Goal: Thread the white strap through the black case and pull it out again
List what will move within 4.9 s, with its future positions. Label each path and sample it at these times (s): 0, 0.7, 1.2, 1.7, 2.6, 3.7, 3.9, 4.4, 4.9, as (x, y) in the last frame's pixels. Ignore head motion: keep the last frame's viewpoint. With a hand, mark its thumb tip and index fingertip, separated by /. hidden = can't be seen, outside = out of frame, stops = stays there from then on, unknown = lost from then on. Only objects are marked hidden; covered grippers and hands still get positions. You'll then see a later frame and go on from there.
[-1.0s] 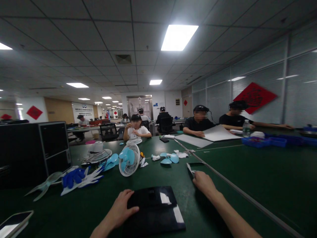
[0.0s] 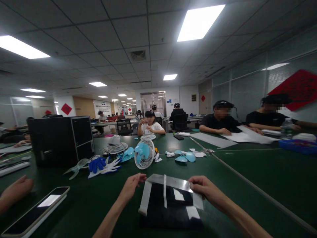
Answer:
white strap with three tabs: (167, 181) (171, 207) (169, 211) stops
left hand: (141, 173)/(146, 175) (152, 209)/(150, 211) (149, 214)/(145, 214) (149, 214)/(144, 214) (158, 212)/(168, 215) (160, 213)/(167, 217) (161, 213)/(168, 217) (158, 212)/(165, 214) (150, 206)/(155, 206)
right hand: (189, 185)/(187, 189) (194, 205)/(194, 206) (193, 209)/(190, 209) (192, 208)/(189, 208) (183, 206)/(178, 208) unknown

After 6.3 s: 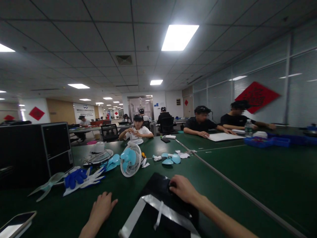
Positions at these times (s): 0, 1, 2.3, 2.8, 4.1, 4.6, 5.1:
glossy black case: (166, 205) (238, 216) (238, 216) (238, 216) (239, 213) (215, 203) (159, 218)
white strap with three tabs: (162, 208) (226, 206) (215, 179) (194, 168) (193, 172) stops
left hand: (115, 200)/(112, 194) (114, 201)/(110, 196) (115, 200)/(111, 196) (115, 200)/(111, 195) (115, 200)/(111, 196) (115, 200)/(112, 196) (124, 196)/(122, 190)
right hand: (172, 188)/(171, 186) (250, 205)/(253, 211) (238, 198)/(234, 197) (202, 173)/(198, 172) (246, 200)/(246, 203) (223, 192)/(220, 194) (162, 205)/(160, 204)

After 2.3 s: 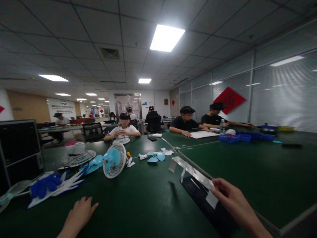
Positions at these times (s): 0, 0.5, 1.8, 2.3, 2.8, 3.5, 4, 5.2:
glossy black case: (207, 203) (207, 203) (210, 199) (191, 194) (140, 215) (136, 215) stops
white strap with three tabs: (192, 172) (175, 163) (174, 167) (174, 167) (174, 167) (174, 167) (174, 167) (176, 150)
left hand: (96, 203)/(92, 200) (96, 204)/(92, 199) (96, 204)/(92, 199) (96, 204)/(93, 199) (106, 198)/(104, 192) (120, 222)/(120, 196) (115, 221)/(116, 198) (116, 220)/(116, 198)
right hand: (210, 187)/(207, 186) (183, 167)/(180, 167) (217, 188)/(217, 190) (199, 183)/(197, 185) (145, 202)/(143, 201) (156, 213)/(150, 190) (154, 191)/(152, 179) (182, 159)/(179, 154)

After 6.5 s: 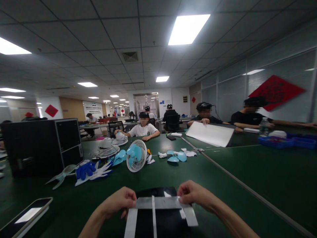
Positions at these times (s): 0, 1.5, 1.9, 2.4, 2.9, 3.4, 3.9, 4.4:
white strap with three tabs: (157, 202) (156, 216) (156, 216) (157, 215) (154, 215) (157, 215) stops
left hand: (138, 205)/(136, 206) (133, 221)/(132, 220) (138, 217)/(147, 216) (141, 218)/(152, 215) (141, 219)/(154, 220) (140, 218)/(152, 223) (139, 217)/(151, 219) (132, 221)/(138, 221)
right hand: (181, 201)/(179, 199) (180, 215)/(176, 213) (180, 215)/(176, 213) (179, 213)/(176, 211) (163, 226)/(156, 226) outside/(152, 236) (175, 215)/(169, 218) (181, 217)/(176, 216)

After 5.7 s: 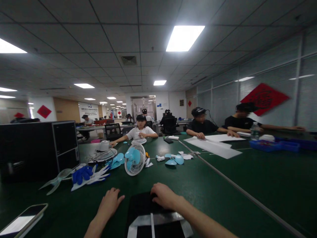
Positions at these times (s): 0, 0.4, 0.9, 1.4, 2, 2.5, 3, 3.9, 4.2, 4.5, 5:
glossy black case: (156, 216) (187, 207) (254, 221) (256, 223) (256, 223) (256, 223) (256, 223) (255, 224) (256, 231) (228, 230) (166, 218)
white strap with three tabs: (155, 219) (179, 201) (239, 214) (240, 215) (241, 215) (219, 175) (198, 169) (198, 176) stops
right hand: (155, 201)/(152, 197) (188, 190)/(186, 189) (251, 205)/(250, 207) (271, 231)/outside outside (240, 198)/(236, 201) (206, 178)/(202, 178) (253, 207)/(253, 208) (267, 219)/(267, 222) (237, 217)/(235, 218) (163, 201)/(160, 197)

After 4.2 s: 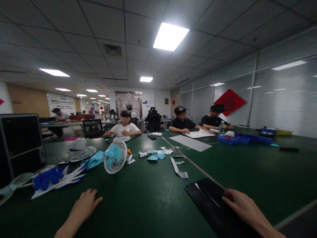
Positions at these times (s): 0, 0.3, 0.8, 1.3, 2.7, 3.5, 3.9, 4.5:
glossy black case: (214, 207) (192, 211) (142, 209) (138, 209) (135, 207) stops
white strap with three tabs: (176, 169) (176, 169) (176, 169) (176, 169) (175, 164) (160, 151) (140, 169) (135, 195)
left hand: (101, 198)/(97, 192) (100, 198)/(97, 192) (105, 193)/(103, 189) (123, 207)/(121, 189) (117, 211)/(118, 191) (117, 211)/(117, 191) (103, 174)/(108, 172) (121, 194)/(114, 204)
right hand: (223, 196)/(223, 198) (203, 198)/(202, 199) (142, 194)/(140, 191) (155, 203)/(151, 183) (181, 171)/(179, 173) (170, 161)/(167, 161) (159, 174)/(159, 180) (156, 193)/(156, 192)

